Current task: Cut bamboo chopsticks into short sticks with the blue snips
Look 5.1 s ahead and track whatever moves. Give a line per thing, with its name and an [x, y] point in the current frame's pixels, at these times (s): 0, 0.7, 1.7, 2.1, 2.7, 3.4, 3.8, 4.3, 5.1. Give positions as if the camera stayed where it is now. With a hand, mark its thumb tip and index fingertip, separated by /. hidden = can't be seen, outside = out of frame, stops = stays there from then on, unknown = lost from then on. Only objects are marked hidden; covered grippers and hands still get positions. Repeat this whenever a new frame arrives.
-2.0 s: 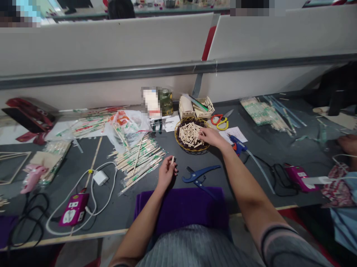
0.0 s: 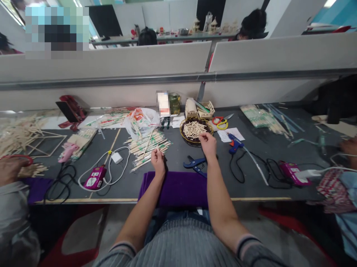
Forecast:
long bare bamboo chopstick: [149, 142] [149, 142] [152, 137] [178, 145] [180, 148] stops
shorter bamboo stick: [158, 151] [148, 153] [145, 146] [171, 148] [178, 152] stops
left hand: [160, 150]/[160, 150] [152, 151]/[154, 151] [152, 143]/[153, 145] [176, 148]/[178, 151] [182, 155]/[184, 156] stops
right hand: [200, 136]/[197, 136] [165, 149]/[163, 151] [168, 149]/[165, 148] [176, 142]/[174, 144] [178, 151]/[176, 153] [191, 139]/[189, 139] [181, 152]/[179, 151] stops

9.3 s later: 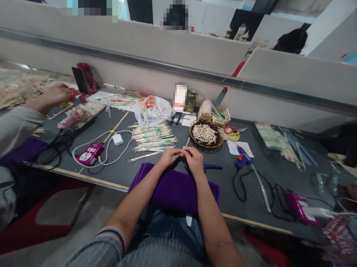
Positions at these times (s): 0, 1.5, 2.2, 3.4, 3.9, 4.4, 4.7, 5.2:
blue snips: [204, 167] [204, 167] [204, 167] [204, 167] [204, 167] [199, 164] [204, 160] [200, 159]
long bare bamboo chopstick: [186, 147] [192, 148] [194, 146] [194, 144] [191, 142] [184, 136] [186, 136] [189, 136]
shorter bamboo stick: [184, 151] hidden hidden [190, 149] [187, 148] [180, 144] [182, 144] [184, 146]
left hand: [183, 155]/[186, 153] [169, 147]/[169, 149] [180, 151]/[182, 150] [189, 153]/[190, 154] [188, 151]/[188, 153] [183, 147]/[183, 147] [185, 148]/[184, 149] [187, 151]/[186, 151]
right hand: [184, 151]/[182, 151] [190, 150]/[189, 150] [190, 149]/[188, 150] [190, 149]/[187, 149] [200, 171]/[202, 157] [200, 178]/[200, 161] [204, 171]/[203, 159] [200, 170]/[201, 155]

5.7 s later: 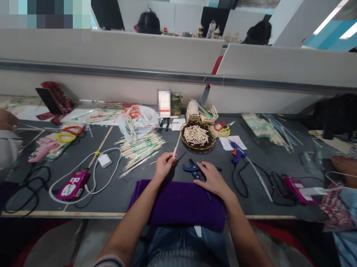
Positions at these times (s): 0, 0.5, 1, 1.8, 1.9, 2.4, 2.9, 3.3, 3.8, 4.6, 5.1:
shorter bamboo stick: [174, 153] [172, 156] [174, 160] [177, 166] stops
pile of short cut sticks: [196, 135] [196, 135] [194, 130] [203, 115] [204, 116] [214, 105] [214, 105] [214, 105] [195, 129] [200, 138] [200, 138]
small bunch of short sticks: hidden hidden hidden hidden hidden [189, 130] [188, 129] [186, 125] [179, 129] [192, 132] [193, 130]
left hand: [176, 157]/[177, 156] [176, 160]/[175, 160] [172, 164]/[175, 155] [189, 127]/[189, 128] [190, 123]/[192, 126] [184, 125]/[191, 122] [183, 125]/[189, 122] [185, 126]/[191, 123] [177, 122]/[181, 126] [190, 125]/[193, 125] [187, 120]/[193, 122]
right hand: [196, 179]/[195, 164] [201, 134]/[204, 131] [196, 131]/[202, 129] [201, 128]/[204, 131] [199, 126]/[200, 131] [196, 133]/[189, 127] [193, 132]/[186, 124] [190, 124]/[185, 120] [200, 134]/[203, 132] [198, 125]/[198, 125] [200, 131]/[202, 131]

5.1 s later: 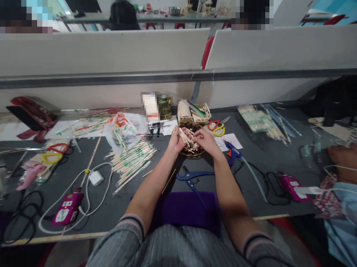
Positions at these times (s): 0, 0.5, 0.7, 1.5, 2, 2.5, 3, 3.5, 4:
pile of short cut sticks: [192, 146] [192, 146] [192, 146] [185, 138] [184, 140] [189, 139] [190, 139] [187, 136] [187, 136]
small bunch of short sticks: [185, 137] [179, 134] [177, 135] [160, 143] [161, 144] [161, 145] [166, 143] [188, 150] [184, 148]
left hand: [178, 126]/[184, 128] [185, 133]/[183, 129] [184, 134]/[181, 130] [166, 136]/[167, 143] [169, 139]/[169, 144] [168, 141]/[168, 146] [172, 139]/[173, 139] [188, 143]/[192, 141] [192, 150]/[190, 151]
right hand: [192, 138]/[194, 137] [183, 145]/[186, 147] [184, 148]/[184, 151] [187, 142]/[193, 142] [183, 134]/[184, 135] [194, 135]/[196, 139] [196, 129]/[197, 132] [188, 141]/[190, 145] [196, 137]/[189, 139]

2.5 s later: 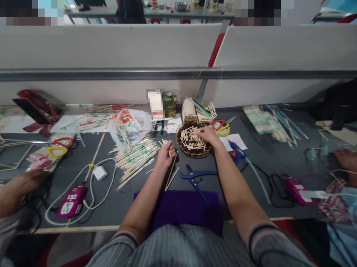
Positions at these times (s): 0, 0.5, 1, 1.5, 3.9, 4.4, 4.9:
round woven basket: [194, 139] [194, 139] [194, 139] [194, 139] [118, 118] [116, 112] [123, 102]
pile of short cut sticks: [192, 138] [195, 138] [132, 130] stops
small bunch of short sticks: [165, 143] [170, 141] [192, 149] [188, 147] [112, 150] [113, 150] [114, 152]
left hand: [172, 139]/[172, 144] [176, 137]/[177, 137] [193, 142]/[196, 140] [197, 149]/[194, 149] [118, 140]/[118, 144] [119, 141]/[119, 145] [119, 142]/[117, 147]
right hand: [198, 134]/[200, 138] [201, 128]/[202, 131] [193, 140]/[194, 143] [202, 136]/[194, 138] [130, 134]/[134, 133] [132, 136]/[131, 131] [146, 128]/[148, 126]

